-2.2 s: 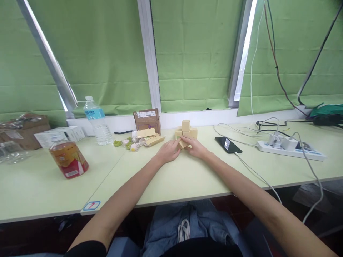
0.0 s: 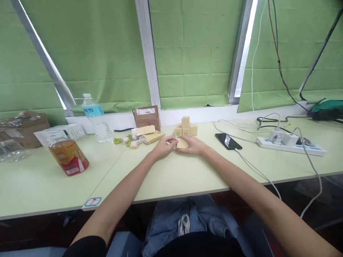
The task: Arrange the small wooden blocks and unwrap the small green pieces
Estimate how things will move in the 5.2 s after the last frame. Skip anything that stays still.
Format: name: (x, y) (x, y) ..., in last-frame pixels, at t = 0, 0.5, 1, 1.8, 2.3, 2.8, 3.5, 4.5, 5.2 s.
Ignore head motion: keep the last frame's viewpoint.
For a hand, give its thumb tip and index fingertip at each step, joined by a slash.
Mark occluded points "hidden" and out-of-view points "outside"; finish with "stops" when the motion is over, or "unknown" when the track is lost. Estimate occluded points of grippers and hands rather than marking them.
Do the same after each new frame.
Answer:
small tan cardboard box: (182, 143) (184, 141) (183, 142) (183, 141) (189, 138) (196, 140) stops
small green piece: hidden hidden hidden (178, 140) (171, 139) (176, 141) (171, 138) hidden (172, 135)
left hand: (178, 141)/(177, 144) (176, 143)/(176, 148) (179, 144)/(180, 144) (176, 140)/(174, 142) (169, 137)/(166, 137) (174, 137)/(172, 138) (170, 137)/(167, 135) (174, 139)/(180, 135) (172, 130)/(174, 130)
right hand: (178, 150)/(177, 140) (180, 148)/(180, 139) (179, 148)/(180, 140) (180, 147)/(180, 136) (186, 142)/(188, 134) (173, 145)/(174, 136) (174, 142)/(174, 132) (176, 138)/(172, 134) (176, 136)/(173, 134)

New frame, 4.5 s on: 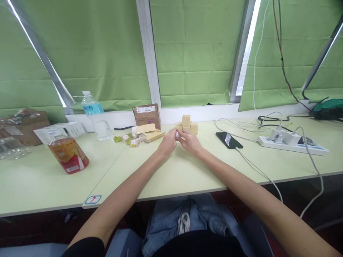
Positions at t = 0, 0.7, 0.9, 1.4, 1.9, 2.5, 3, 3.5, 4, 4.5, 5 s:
small green piece: hidden (173, 133) (172, 134) (167, 132) (177, 135) (180, 133) (180, 133) (181, 130) (180, 131) stops
small pinkish-white bottle with yellow label: hidden (178, 132) (176, 132) (178, 140) (178, 145) stops
left hand: (175, 138)/(181, 134) (173, 129)/(174, 129) (175, 127)/(175, 130) (166, 125)/(165, 130) (177, 127)/(177, 131) (179, 129)/(181, 133) (181, 129)/(181, 133) (179, 130)/(178, 134) (178, 132)/(176, 136) (178, 132)/(175, 136) (178, 128)/(180, 135)
right hand: (176, 137)/(173, 132) (176, 135)/(174, 133) (176, 135)/(173, 129) (179, 141)/(174, 135) (177, 138)/(173, 129) (178, 137)/(176, 128) (178, 137)/(176, 128) (178, 133)/(178, 126) (177, 135)/(177, 127) stops

